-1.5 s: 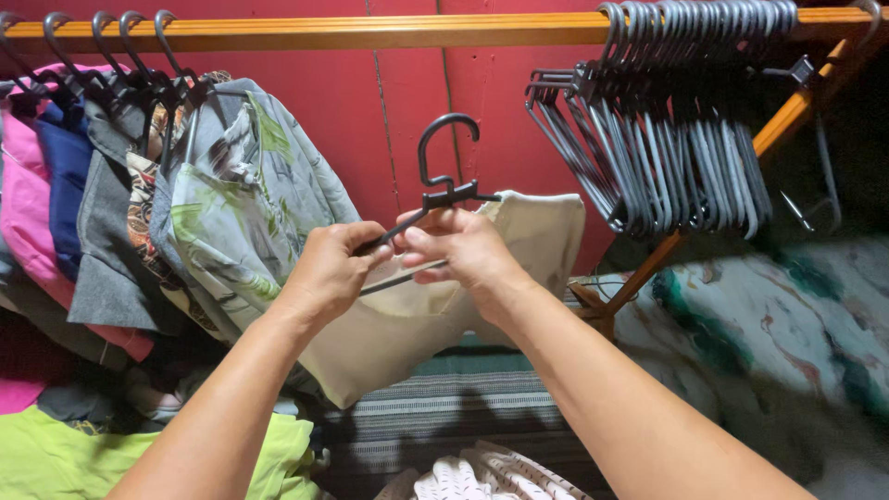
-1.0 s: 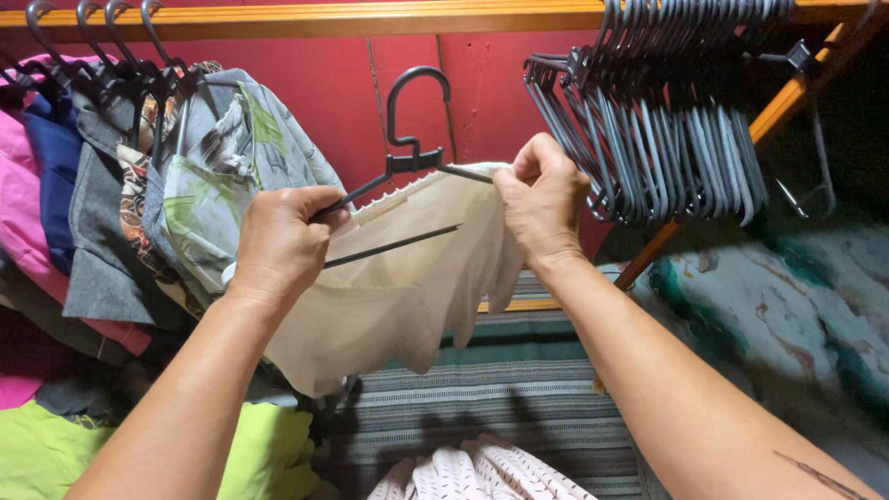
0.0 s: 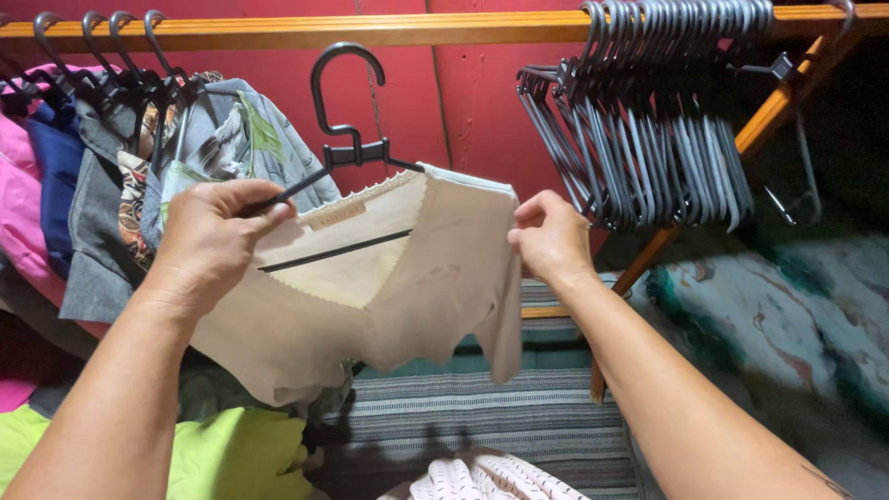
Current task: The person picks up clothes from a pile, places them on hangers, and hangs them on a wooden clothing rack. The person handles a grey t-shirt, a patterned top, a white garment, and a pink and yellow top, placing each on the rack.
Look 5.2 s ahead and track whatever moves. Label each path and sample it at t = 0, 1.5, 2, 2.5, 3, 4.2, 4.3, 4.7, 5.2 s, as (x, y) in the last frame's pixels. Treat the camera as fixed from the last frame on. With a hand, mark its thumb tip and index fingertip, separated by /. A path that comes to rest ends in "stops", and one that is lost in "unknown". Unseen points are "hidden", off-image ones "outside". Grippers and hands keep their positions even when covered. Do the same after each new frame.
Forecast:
white V-neck top: (375, 294) (401, 330) (421, 320) (421, 288) (427, 258) (419, 219) (416, 218) (403, 235) (352, 229)
black plastic hanger: (356, 156) (419, 157) (424, 140) (425, 103) (417, 79) (386, 85) (386, 85) (381, 90) (331, 87)
left hand: (292, 211)/(297, 202) (420, 217)/(418, 214) (423, 223)/(399, 218) (403, 188)/(399, 199) (395, 169)/(390, 177) (385, 216)/(371, 226) (395, 210)/(373, 218) (378, 198)/(362, 189) (304, 176)/(299, 180)
right hand: (518, 234)/(524, 219) (376, 308)/(400, 301) (400, 288)/(405, 270) (435, 230)/(436, 205) (516, 130)/(529, 18) (520, 138)/(526, 20) (518, 136)/(525, 17) (467, 124)/(488, 17) (417, 110)/(401, 1)

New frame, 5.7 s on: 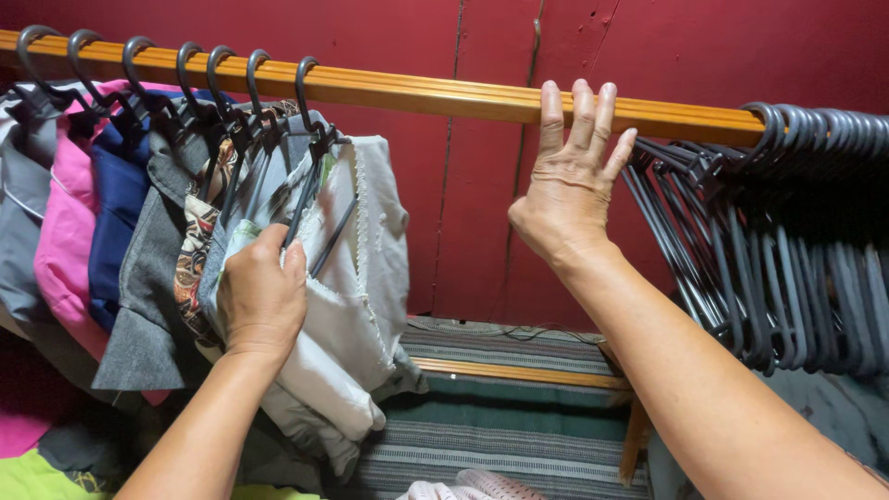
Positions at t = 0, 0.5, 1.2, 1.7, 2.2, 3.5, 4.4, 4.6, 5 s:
white V-neck top: (344, 285) (342, 275) (340, 281) (340, 281) (342, 289) (345, 315) stops
black plastic hanger: (322, 143) (310, 137) (302, 138) (301, 134) (295, 142) (303, 189) stops
left hand: (298, 245)/(289, 239) (304, 232)/(290, 243) (300, 225)/(288, 225) (303, 221)/(287, 229) (303, 246)/(276, 245) outside outside outside outside
right hand: (540, 199)/(557, 83) (538, 195)/(563, 88) (535, 191)/(554, 92) (534, 188)/(562, 82) (539, 206)/(556, 87) outside outside outside outside

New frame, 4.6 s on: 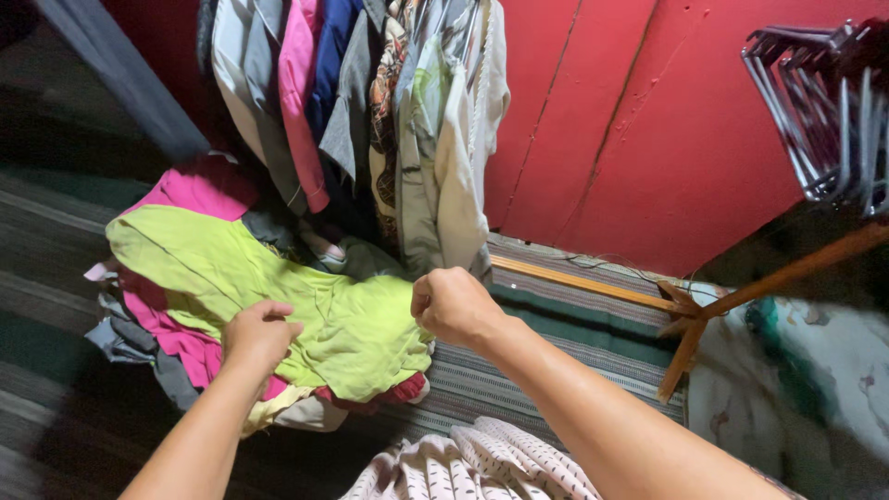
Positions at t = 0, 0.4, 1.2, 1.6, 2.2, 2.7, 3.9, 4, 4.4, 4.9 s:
pink and yellow top: (257, 285) (257, 285) (257, 285) (286, 293) (199, 234) (428, 212) (761, 222) (787, 206) (811, 240) (767, 285)
left hand: (299, 329)/(290, 313) (293, 342)/(280, 319) (312, 313)/(306, 318) (286, 302)/(284, 300) (209, 205)/(241, 174) (362, 76)/(399, 57) (781, 194)/(750, 208) (787, 127)/(788, 160) (778, 76)/(812, 111) (662, 211)/(639, 215)
right hand: (427, 315)/(417, 313) (414, 336)/(406, 333) (456, 329)/(454, 323) (442, 318)/(442, 312) (372, 244)/(379, 220) (494, 191)/(493, 179) outside/(882, 80) (856, 167)/(836, 126) (847, 209)/(796, 209) (860, 169)/(827, 176)

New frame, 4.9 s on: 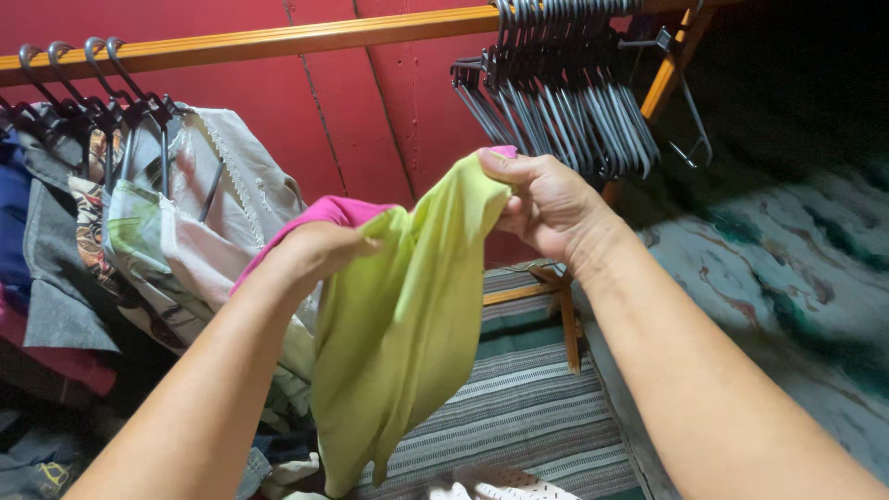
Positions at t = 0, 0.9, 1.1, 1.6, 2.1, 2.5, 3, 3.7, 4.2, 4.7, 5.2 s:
pink and yellow top: (396, 299) (419, 311) (425, 325) (440, 295) (415, 240) (391, 265) (352, 273) (396, 220) (395, 242) (377, 249) (374, 260)
black plastic hanger: hidden hidden hidden hidden hidden hidden hidden (484, 69) (484, 69) (485, 76) (426, 88)
left hand: (390, 236)/(384, 244) (442, 222)/(444, 210) (388, 248)/(398, 225) (296, 257)/(329, 237) (281, 173)/(318, 159) (239, 166)/(277, 159) (303, 200)/(328, 199) (371, 165)/(381, 171) (401, 151)/(401, 148) (364, 150)/(362, 148) (329, 158)/(322, 159)
right hand: (482, 150)/(471, 162) (451, 235)/(439, 220) (447, 220)/(443, 217) (508, 174)/(508, 175) (523, 176)/(522, 171) (483, 216)/(487, 196) (401, 188)/(395, 188) (388, 153)/(388, 159) (484, 149)/(500, 114) (511, 133)/(507, 122) (467, 127)/(473, 133)

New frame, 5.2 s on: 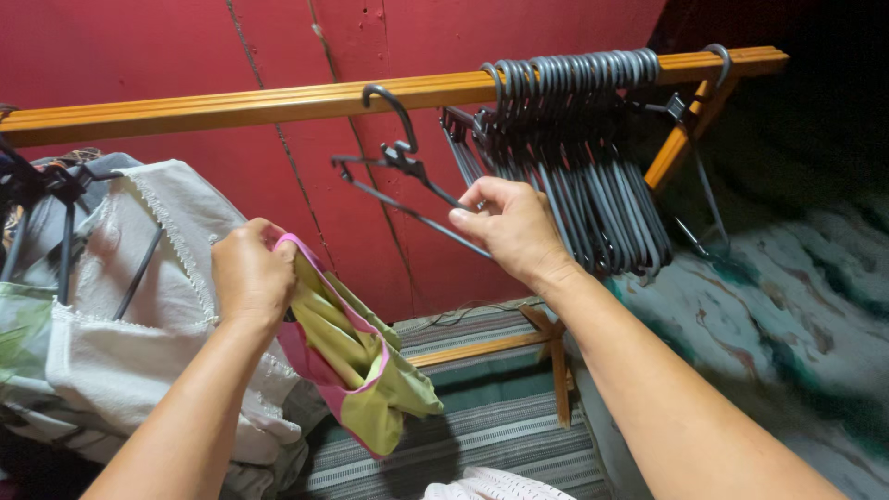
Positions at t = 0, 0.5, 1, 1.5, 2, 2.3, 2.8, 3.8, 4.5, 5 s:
pink and yellow top: (347, 354) (319, 369) (321, 357) (348, 362) (378, 342) (381, 341) (376, 339) (383, 326) (363, 335) (347, 336)
black plastic hanger: (404, 162) (406, 218) (385, 228) (376, 239) (380, 247) (381, 249) (407, 265) (423, 239) (415, 200) (400, 214)
left hand: (289, 238)/(280, 238) (267, 240)/(257, 247) (274, 242)/(264, 240) (311, 229)/(307, 228) (365, 226)/(371, 227) (358, 240)/(377, 234) (387, 260)/(404, 235) (306, 305)/(313, 289) (254, 331)/(254, 325) (220, 313)/(228, 298)
right hand: (455, 213)/(461, 218) (475, 252)/(462, 262) (451, 261)/(441, 269) (442, 271)/(438, 282) (449, 282)/(434, 288) (449, 312)/(420, 297) (421, 373)/(410, 335) (368, 315)/(381, 300) (329, 248)/(351, 240) (315, 261)/(334, 250)

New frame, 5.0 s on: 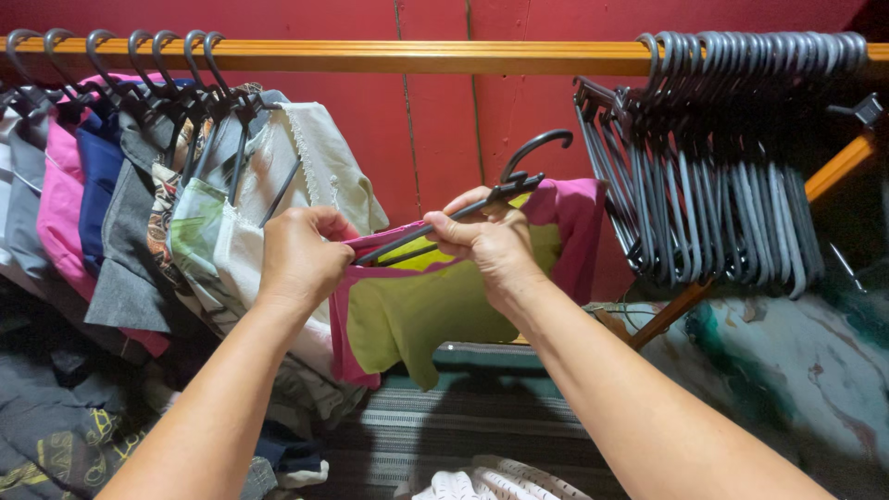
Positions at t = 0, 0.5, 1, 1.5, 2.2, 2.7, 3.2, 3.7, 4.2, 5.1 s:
pink and yellow top: (444, 292) (455, 301) (452, 300) (440, 309) (447, 303) (458, 312) (434, 295) (400, 271) (369, 281) (421, 292)
black plastic hanger: (515, 189) (515, 200) (516, 197) (514, 195) (509, 206) (480, 208) (433, 176) (374, 143) (347, 152) (470, 171)
left hand: (343, 246)/(351, 235) (422, 242)/(421, 239) (360, 270)/(375, 271) (340, 307)/(357, 299) (380, 273)/(384, 255) (406, 256)/(406, 250) (358, 229)/(362, 217) (296, 212)/(304, 179) (266, 215)/(276, 186) (399, 226)/(405, 209)
right hand: (433, 216)/(451, 210) (440, 224)/(447, 224) (440, 223)/(447, 225) (440, 226)/(448, 226) (436, 223)/(440, 228) (471, 244)/(488, 247) (574, 251)/(588, 228) (577, 209)/(576, 200) (531, 230)/(549, 211) (437, 198)/(431, 197)

